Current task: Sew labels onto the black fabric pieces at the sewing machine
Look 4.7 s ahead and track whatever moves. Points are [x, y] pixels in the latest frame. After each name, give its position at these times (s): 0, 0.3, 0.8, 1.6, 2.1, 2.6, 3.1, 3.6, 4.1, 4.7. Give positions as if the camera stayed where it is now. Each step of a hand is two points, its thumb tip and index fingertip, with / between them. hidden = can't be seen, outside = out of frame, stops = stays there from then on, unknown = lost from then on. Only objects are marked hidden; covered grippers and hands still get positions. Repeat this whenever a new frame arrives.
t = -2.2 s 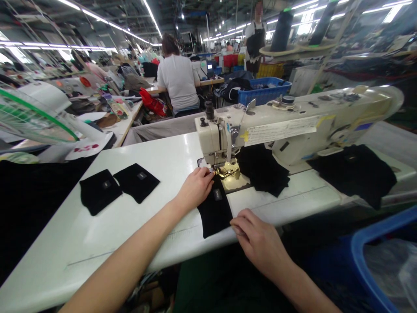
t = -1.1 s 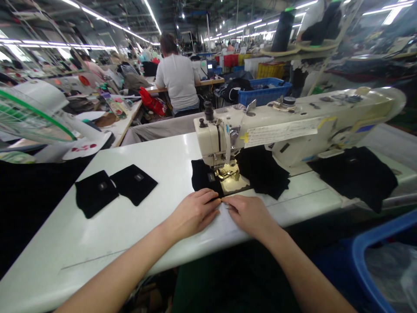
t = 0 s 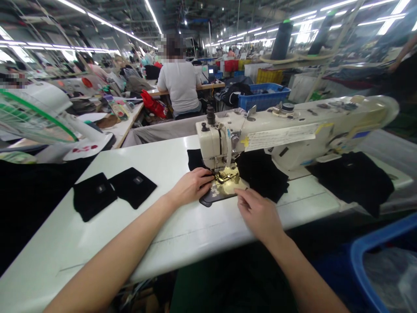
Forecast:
black fabric piece with label: [198, 163] [197, 163] [162, 167] [150, 176] stops
black fabric piece with label: hidden [261, 172] [262, 173] [246, 231] [225, 228] [213, 236] [214, 221] [212, 217] stops
small metal thread snips: hidden [261, 195] [279, 194] [309, 271] [287, 208] [252, 242] [248, 243] hidden hidden hidden
left hand: [212, 184]/[216, 181] [212, 184]/[216, 179] [176, 188]/[177, 182] [221, 192]/[229, 185] [230, 209]/[227, 204] [209, 191]/[207, 188] [214, 182]/[215, 182] [214, 183]/[216, 183] [213, 182]/[217, 182] [213, 185]/[217, 181]
right hand: [243, 199]/[234, 191] [257, 192]/[258, 184] [269, 185]/[263, 184] [271, 249]/[263, 242] [255, 209]/[250, 198] [232, 245]/[234, 250] [232, 239]/[231, 235] [237, 238]/[226, 236] [237, 236]/[228, 236] [240, 236]/[229, 235]

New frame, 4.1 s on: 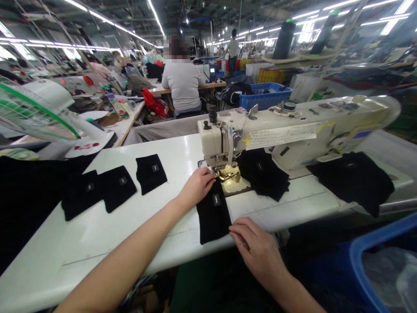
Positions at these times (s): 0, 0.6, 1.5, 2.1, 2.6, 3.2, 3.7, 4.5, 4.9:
black fabric piece with label: [213, 213] [214, 211] [210, 188] [205, 172] [201, 163] [198, 161] [188, 162] [163, 167] [163, 167]
black fabric piece with label: hidden hidden hidden hidden hidden hidden [260, 171] [237, 224] [234, 244]
small metal thread snips: hidden hidden [233, 222] hidden hidden hidden [271, 191] [254, 276] [271, 209]
left hand: [214, 180]/[217, 180] [213, 183]/[217, 179] [222, 224]/[228, 218] [217, 201]/[222, 196] [213, 186]/[218, 183] [213, 182]/[218, 179] [201, 183]/[202, 174] [239, 215]/[240, 196] [226, 238]/[235, 231]
right hand: [237, 233]/[228, 232] [240, 233]/[229, 232] [238, 219]/[224, 213] [229, 196]/[219, 193] [232, 198]/[222, 194] [247, 196]/[239, 189] [265, 187]/[263, 186] [239, 251]/[236, 249] [252, 207]/[251, 208]

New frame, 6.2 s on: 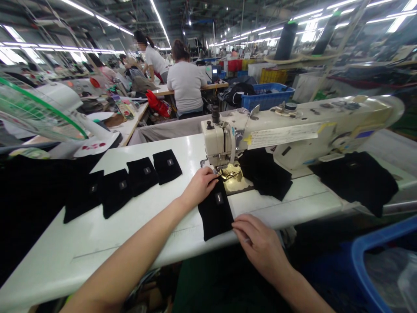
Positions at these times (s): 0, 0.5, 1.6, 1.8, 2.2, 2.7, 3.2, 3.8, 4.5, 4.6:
black fabric piece with label: [215, 210] [215, 211] [213, 194] [212, 189] [209, 177] [205, 167] [199, 160] [199, 160] [199, 174] [196, 174]
left hand: [217, 180]/[219, 179] [217, 180]/[219, 178] [225, 235]/[233, 230] [225, 228]/[232, 222] [221, 211]/[229, 205] [218, 194]/[224, 190] [216, 182]/[220, 179] [215, 182]/[219, 175] [204, 199]/[213, 191] [206, 195]/[212, 186]
right hand: [240, 229]/[231, 228] [239, 229]/[231, 228] [241, 229]/[229, 223] [238, 222]/[227, 216] [232, 207]/[224, 201] [232, 200]/[224, 192] [237, 204]/[228, 197] [242, 210]/[232, 203] stops

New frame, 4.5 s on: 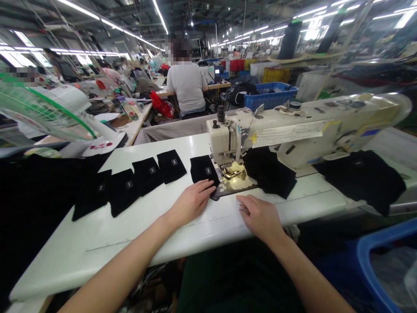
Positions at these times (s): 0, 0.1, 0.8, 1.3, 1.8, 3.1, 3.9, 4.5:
black fabric piece with label: [204, 171] [201, 171] [201, 169] [204, 180] [211, 191] [206, 186] stops
small metal thread snips: [243, 209] [242, 208] [224, 181] [234, 185] [245, 197] [242, 184] stops
left hand: [208, 196]/[218, 188] [211, 192]/[217, 184] [210, 186]/[212, 187] [218, 204]/[220, 200] [203, 177]/[207, 172] [197, 169]/[194, 168] [193, 164]/[191, 168] [189, 166]/[189, 169]
right hand: [246, 207]/[237, 200] [246, 207]/[237, 200] [227, 184]/[226, 182] [233, 187]/[234, 183] [242, 197]/[240, 196] [230, 190]/[229, 181] [232, 185]/[229, 183] [233, 188]/[231, 183]

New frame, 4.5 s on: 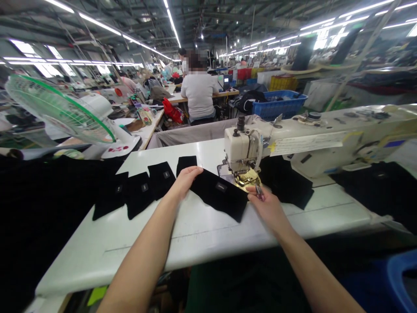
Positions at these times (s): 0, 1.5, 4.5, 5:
black fabric piece with label: [220, 194] [221, 196] [259, 215] [259, 215]
right hand: [249, 194]/[246, 189] [248, 199]/[248, 194] [316, 195]/[313, 204] [325, 195]/[321, 209]

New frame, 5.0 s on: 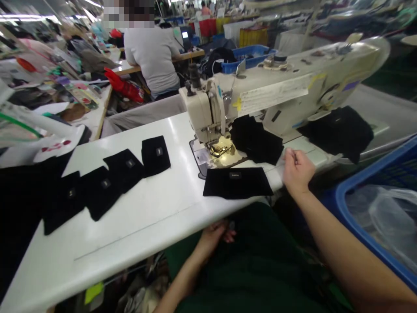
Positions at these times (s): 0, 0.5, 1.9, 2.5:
small metal thread snips: hidden [270, 218] [268, 192] [256, 220]
metal bobbin case with bobbin: hidden [236, 225] [245, 234] [239, 257]
right hand: [289, 150]/[287, 163] [253, 218]/[249, 220] [253, 197]/[254, 203] [242, 224]/[249, 233]

